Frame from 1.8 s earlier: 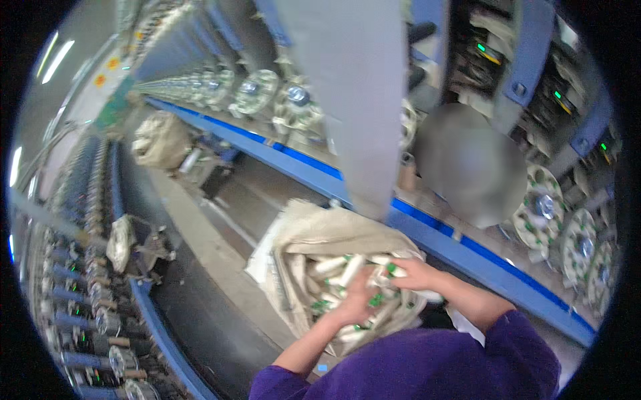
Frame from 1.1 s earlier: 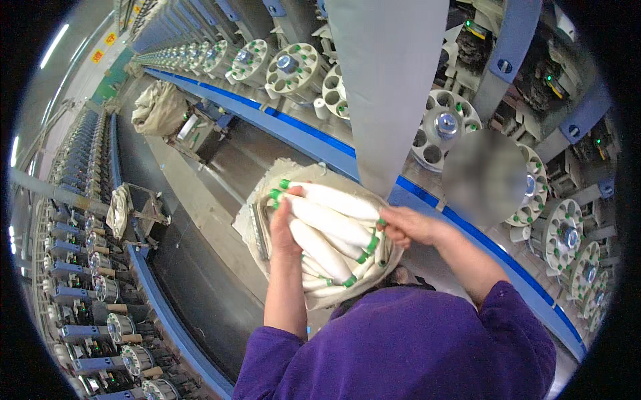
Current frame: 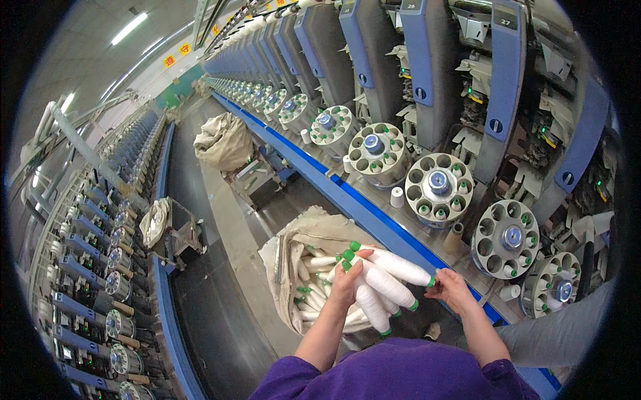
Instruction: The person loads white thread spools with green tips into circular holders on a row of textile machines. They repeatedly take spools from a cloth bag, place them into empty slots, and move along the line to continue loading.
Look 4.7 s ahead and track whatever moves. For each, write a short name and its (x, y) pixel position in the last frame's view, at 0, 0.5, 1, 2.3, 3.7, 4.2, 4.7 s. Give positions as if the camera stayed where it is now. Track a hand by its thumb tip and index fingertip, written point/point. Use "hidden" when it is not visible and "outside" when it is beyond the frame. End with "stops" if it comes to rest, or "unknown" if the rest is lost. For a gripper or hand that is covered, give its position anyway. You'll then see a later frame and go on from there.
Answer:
bunch of green-tipped white spools: (383, 283) (423, 240) (467, 231) (449, 237) (495, 251) (487, 237) (482, 252)
left hand: (358, 264)/(369, 252) (388, 217)/(394, 205) (452, 209)/(449, 199) (424, 218)/(419, 197) (516, 253)/(514, 251) (486, 244)/(488, 231) (475, 282)/(470, 273)
right hand: (439, 270)/(434, 277) (539, 237)/(538, 241) (489, 246)/(490, 250) (506, 247)/(500, 253) (520, 250)/(522, 262) (513, 245)/(514, 240) (493, 249)/(490, 258)

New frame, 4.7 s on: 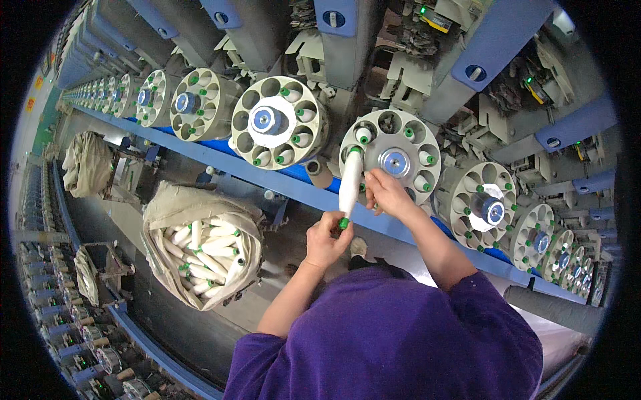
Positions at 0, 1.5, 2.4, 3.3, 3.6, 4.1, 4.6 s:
cloth bag of spools on a cart: (203, 248) (181, 248) (190, 232) stops
bunch of green-tipped white spools: hidden hidden (239, 224) (192, 193) (195, 136) (191, 133) (191, 126)
left hand: (351, 225)/(341, 217) (210, 283)/(211, 283) (203, 240)/(204, 231) (162, 176)/(176, 167) (157, 135)/(168, 121) (149, 125)/(165, 119) (154, 116)/(170, 113)
right hand: (366, 176)/(366, 187) (246, 245)/(248, 243) (254, 236)/(257, 221) (216, 182)/(213, 201) (311, 115)/(306, 128) (311, 102)/(306, 106) (281, 117)/(279, 126)

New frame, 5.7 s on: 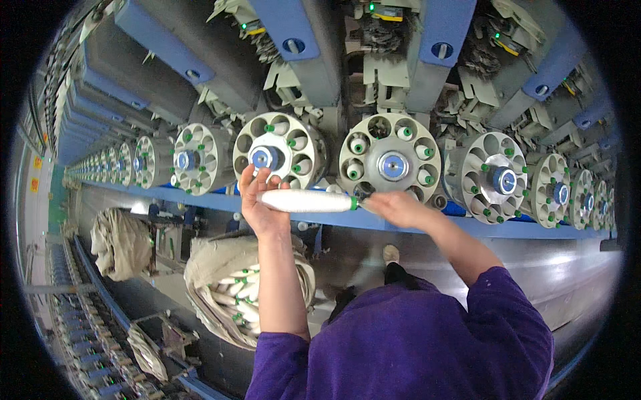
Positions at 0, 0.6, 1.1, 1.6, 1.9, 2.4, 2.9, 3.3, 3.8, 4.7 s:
cloth bag of spools on a cart: (240, 290) (240, 290) (240, 290) (240, 290) (229, 297) (159, 257) stops
bunch of green-tipped white spools: (306, 201) (326, 209) (347, 201) (377, 193) hidden hidden hidden hidden hidden hidden
bunch of green-tipped white spools: hidden hidden hidden hidden hidden (266, 309) (254, 294) (216, 298) (226, 287) (205, 183)
left hand: (252, 182)/(249, 168) (263, 201)/(265, 189) (323, 191)/(332, 192) (388, 200)/(380, 189) (288, 262)/(275, 261) (256, 297)/(255, 298) (242, 279)/(243, 275) (219, 297)/(213, 289) (204, 266)/(211, 261) (186, 177)/(186, 163)
right hand: (366, 202)/(377, 207) (369, 197)/(366, 192) (430, 148)/(425, 158) (402, 163)/(409, 155) (408, 139)/(408, 129) (282, 274)/(273, 267) (253, 277)/(260, 268) (238, 267)/(243, 258) (237, 288)/(253, 284) (292, 123)/(288, 132)

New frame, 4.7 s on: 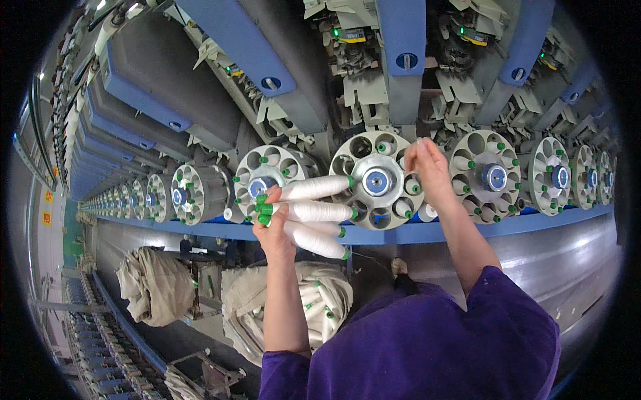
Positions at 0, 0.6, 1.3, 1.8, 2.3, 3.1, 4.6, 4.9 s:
bunch of green-tipped white spools: (309, 214) (300, 214) (272, 222) (284, 234) (302, 234) (295, 236) (317, 238) (328, 240)
left hand: (282, 208)/(277, 192) (260, 203)/(264, 187) (236, 216)/(229, 194) (247, 245)/(234, 226) (263, 249)/(250, 230) (258, 253)/(244, 234) (277, 254)/(264, 231) (293, 239)/(286, 225)
right hand: (419, 143)/(413, 153) (409, 159)/(410, 169) (352, 213)/(356, 216) (332, 231)/(336, 248) (383, 166)/(384, 187) (363, 227)/(353, 222) (350, 214)/(346, 213) (380, 162)/(375, 167)

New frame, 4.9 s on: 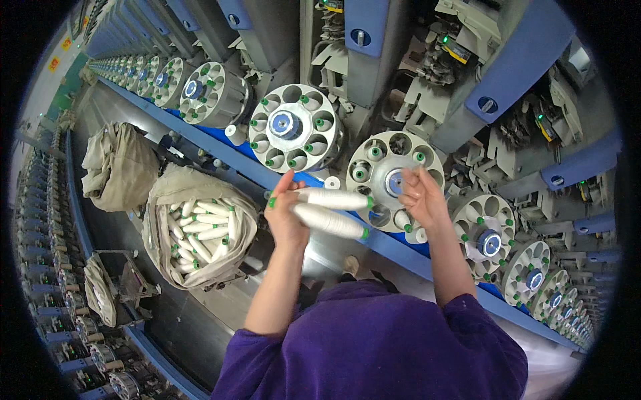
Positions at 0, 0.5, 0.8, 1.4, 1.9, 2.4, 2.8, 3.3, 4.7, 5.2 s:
empty beige cloth bag: (119, 167) (119, 167) (119, 167) (119, 167) (119, 167) (119, 167) (119, 167) (119, 167) (59, 139) (68, 124)
bunch of green-tipped white spools: (329, 211) (367, 207) (367, 207) (360, 219) (351, 228) (369, 204) hidden hidden hidden hidden
left hand: (293, 191)/(292, 173) (415, 210)/(415, 223) (333, 145)/(336, 157) (360, 257)/(355, 251) (348, 268)/(339, 256) (347, 227)/(344, 214) (258, 276)/(261, 271) (234, 347)/(236, 350) (76, 188)/(75, 184) (56, 137)/(57, 136)
right hand: (415, 169)/(408, 171) (416, 161)/(414, 161) (409, 180)/(405, 187) (377, 196)/(376, 202) (361, 199)/(367, 201) (453, 173)/(450, 177) (315, 163)/(320, 146) (156, 224)/(157, 217) (46, 95)/(47, 92) (62, 97)/(66, 89)

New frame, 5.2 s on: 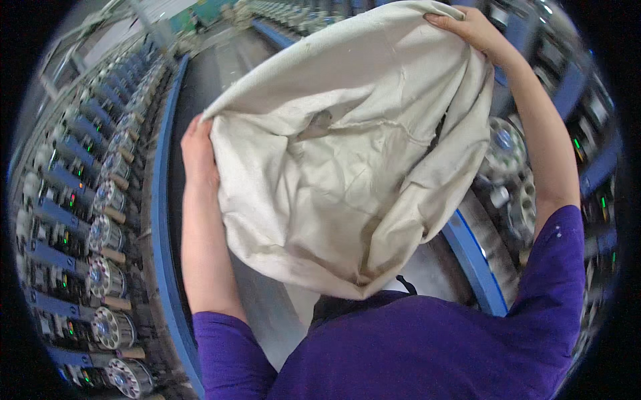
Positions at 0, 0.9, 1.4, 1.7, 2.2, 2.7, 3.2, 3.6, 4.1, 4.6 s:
empty beige cloth bag: (346, 155) (292, 64) (240, 51) (225, 50) (225, 46) (231, 50) (236, 53) (237, 12) hidden hidden
left hand: (210, 122)/(216, 115) (268, 81)/(269, 80) (220, 33)/(222, 36) (217, 41)/(217, 44) (216, 29)/(217, 33) (223, 35)/(222, 37) (231, 40)/(230, 42) (231, 2)/(229, 4) (253, 41)/(252, 43) (252, 39)/(251, 41)
right hand: (413, 18)/(428, 12) (289, 12)/(291, 20) (316, 46)/(320, 50) (302, 46)/(306, 49) (302, 41)/(306, 43) (281, 27)/(283, 29) (283, 37)/(285, 39) (274, 20)/(275, 22) (273, 32)/(275, 33) (303, 33)/(304, 31)

